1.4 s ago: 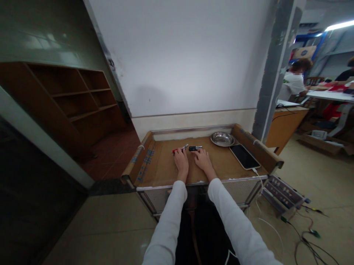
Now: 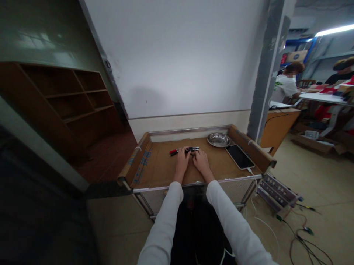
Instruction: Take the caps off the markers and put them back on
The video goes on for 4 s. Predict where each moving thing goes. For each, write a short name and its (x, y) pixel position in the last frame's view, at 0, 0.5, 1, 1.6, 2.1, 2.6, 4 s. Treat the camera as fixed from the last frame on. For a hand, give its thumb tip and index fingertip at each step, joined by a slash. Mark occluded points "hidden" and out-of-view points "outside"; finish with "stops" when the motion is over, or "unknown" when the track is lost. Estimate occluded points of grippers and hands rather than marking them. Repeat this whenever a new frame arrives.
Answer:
left hand: (189, 152)/(189, 148) (185, 149)/(183, 144) (188, 151)/(188, 145) (190, 154)/(190, 153) (189, 155)/(190, 153) (190, 155)/(191, 154) (177, 157)/(174, 154)

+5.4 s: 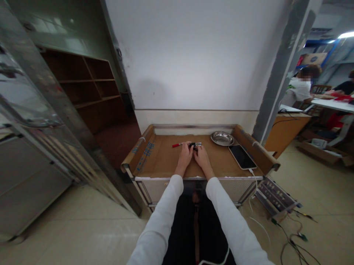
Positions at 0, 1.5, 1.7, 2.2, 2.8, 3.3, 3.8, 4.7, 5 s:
left hand: (192, 146)/(192, 144) (180, 146)/(181, 145) (179, 145)/(180, 146) (191, 151)/(191, 150) (189, 150)/(191, 147) (190, 152)/(192, 151) (184, 150)/(186, 147) (182, 150)/(180, 148) (182, 150)/(181, 148)

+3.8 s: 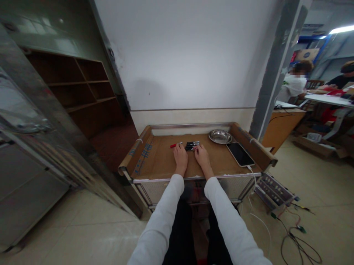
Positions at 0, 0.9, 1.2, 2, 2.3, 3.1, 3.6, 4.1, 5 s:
red-capped marker: (176, 145) (177, 146) (177, 145) (192, 146) (191, 147) (195, 152) (193, 149) stops
left hand: (183, 150)/(184, 147) (180, 150)/(179, 148) (180, 150)/(179, 148) (191, 147)/(191, 143) (189, 145)/(185, 140) (192, 152)/(190, 152) (190, 150)/(191, 150) (191, 152)/(193, 151) (181, 149)/(182, 147)
right hand: (197, 150)/(194, 149) (198, 150)/(197, 151) (199, 151)/(198, 148) (195, 149)/(194, 145) (194, 150)/(191, 147) (201, 146)/(199, 145) (194, 151)/(191, 148) (195, 150)/(195, 150) (202, 151)/(202, 145)

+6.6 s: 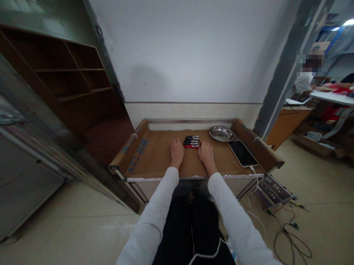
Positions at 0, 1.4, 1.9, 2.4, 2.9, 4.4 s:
left hand: (179, 144)/(179, 142) (192, 148)/(193, 148) (192, 147)/(194, 148) (189, 140)/(190, 137) (190, 141)/(191, 139) (194, 145)/(194, 143)

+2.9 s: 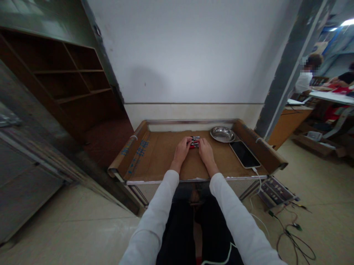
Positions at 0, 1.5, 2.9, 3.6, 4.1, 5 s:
red-capped marker: (194, 146) (192, 145) (176, 141) stops
left hand: (191, 142)/(192, 140) (195, 146)/(194, 145) (187, 146)/(191, 144) stops

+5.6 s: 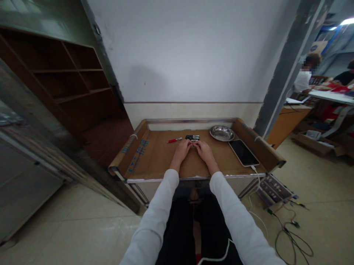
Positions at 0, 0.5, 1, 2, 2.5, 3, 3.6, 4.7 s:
black-capped marker: (192, 144) (192, 143) (193, 142) (193, 142) (192, 141) (189, 142) (188, 142) (175, 143)
left hand: (191, 145)/(193, 145) (190, 144)/(193, 144) (190, 144)/(194, 141) (194, 145)/(194, 144) (192, 142)/(192, 141) (183, 142)/(183, 141) (181, 142)/(181, 140) (180, 143)/(182, 140)
right hand: (195, 145)/(193, 145) (194, 145)/(192, 143) (194, 147)/(192, 145) (198, 144)/(195, 143) (197, 149)/(194, 133) (198, 149)/(193, 138) (198, 148)/(193, 140) (199, 147)/(194, 143)

